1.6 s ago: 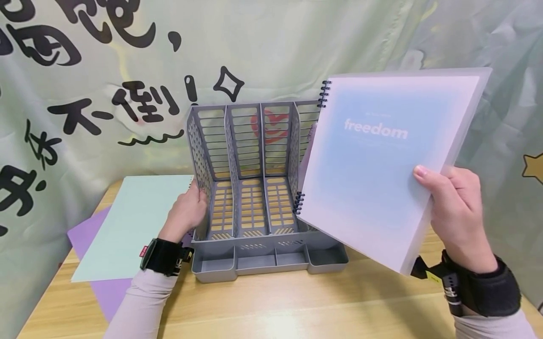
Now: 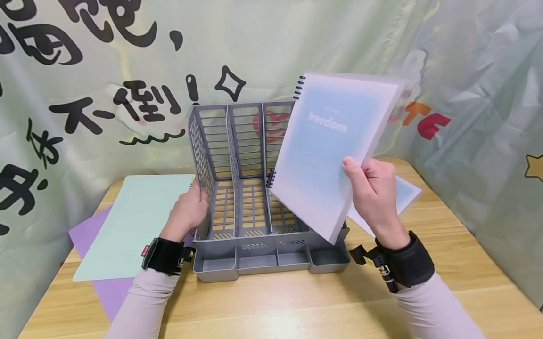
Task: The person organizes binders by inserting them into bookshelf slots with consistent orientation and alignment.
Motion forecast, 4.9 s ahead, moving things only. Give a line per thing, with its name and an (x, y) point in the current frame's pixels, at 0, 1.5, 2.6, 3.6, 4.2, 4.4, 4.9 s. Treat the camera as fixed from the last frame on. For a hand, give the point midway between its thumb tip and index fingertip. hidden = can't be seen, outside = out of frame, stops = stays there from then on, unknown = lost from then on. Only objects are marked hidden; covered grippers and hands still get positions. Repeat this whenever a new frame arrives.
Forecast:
blue freedom binder with black rings: (329, 153) (310, 150) (303, 152) (300, 152) (300, 158) (300, 159) (300, 163)
right hand: (353, 172) (327, 174) (318, 175) (316, 182) (317, 185) (317, 188) (317, 193)

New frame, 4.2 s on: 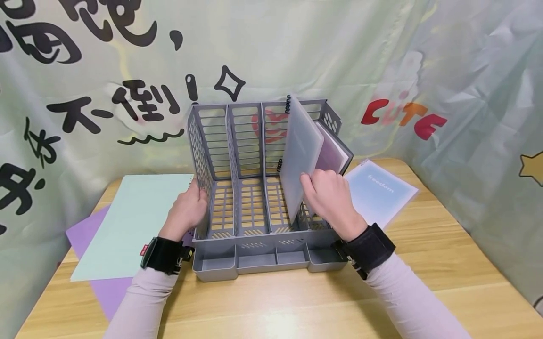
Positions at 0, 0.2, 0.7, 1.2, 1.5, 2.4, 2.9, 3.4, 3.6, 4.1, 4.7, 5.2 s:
left hand: (204, 180) (204, 179) (205, 180) (205, 179) (205, 179) (206, 180) (207, 184) (206, 191) (206, 195) (206, 205) stops
right hand: (317, 185) (316, 187) (316, 192) (316, 195) (315, 196) (312, 199) (317, 201) (334, 201) (347, 201) (373, 197) (397, 194) (417, 195)

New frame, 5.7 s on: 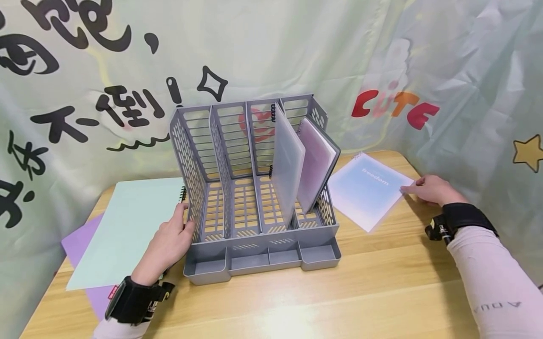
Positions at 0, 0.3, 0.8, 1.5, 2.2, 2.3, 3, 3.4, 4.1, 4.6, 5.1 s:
blue freedom binder with white rings: (367, 190) (367, 190) (367, 189) (368, 192) (368, 191) (368, 192) (371, 191) (371, 193) (373, 192) (379, 186) (385, 188)
right hand: (417, 192) (420, 185) (419, 190) (422, 192) (417, 184) (415, 184) (408, 183) (404, 185) (402, 183) (407, 171) (406, 166)

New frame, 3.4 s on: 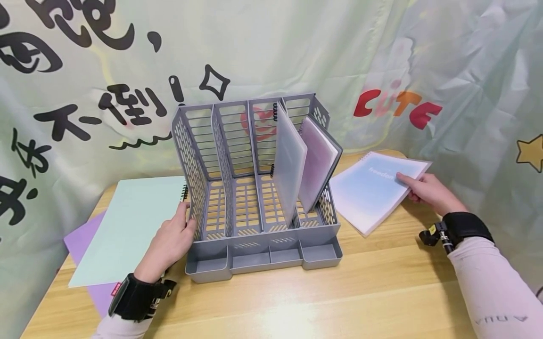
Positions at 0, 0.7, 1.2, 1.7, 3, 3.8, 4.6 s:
blue freedom binder with white rings: (374, 190) (375, 188) (380, 179) (383, 176) (409, 180) (424, 186) (432, 192)
right hand: (405, 185) (404, 182) (409, 171) (408, 165) (442, 170) (456, 181) (465, 178)

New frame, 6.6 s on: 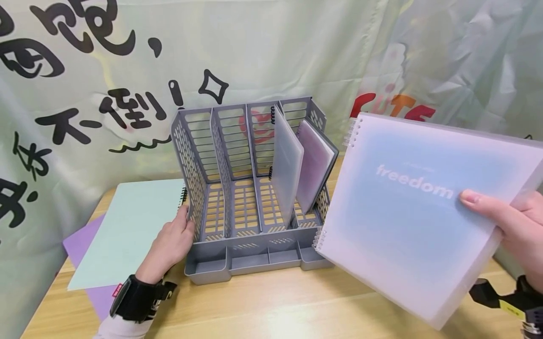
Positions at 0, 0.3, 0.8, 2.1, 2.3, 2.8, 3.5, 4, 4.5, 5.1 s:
blue freedom binder with white rings: (424, 212) (407, 215) (379, 221) (331, 195) (330, 188) (324, 173) (305, 159) (295, 153) (282, 150) (274, 150)
right hand: (461, 196) (439, 196) (413, 198) (358, 177) (355, 171) (344, 162) (322, 159) (320, 170) (304, 168) (295, 165)

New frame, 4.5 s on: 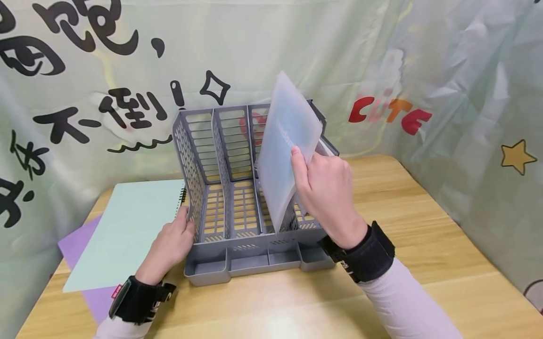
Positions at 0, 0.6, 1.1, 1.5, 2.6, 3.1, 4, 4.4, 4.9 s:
blue freedom binder with white rings: (285, 151) (277, 151) (271, 155) (267, 161) (270, 166) (273, 166) (283, 165) stops
right hand: (307, 169) (297, 166) (287, 168) (281, 169) (282, 175) (286, 184) (304, 188) stops

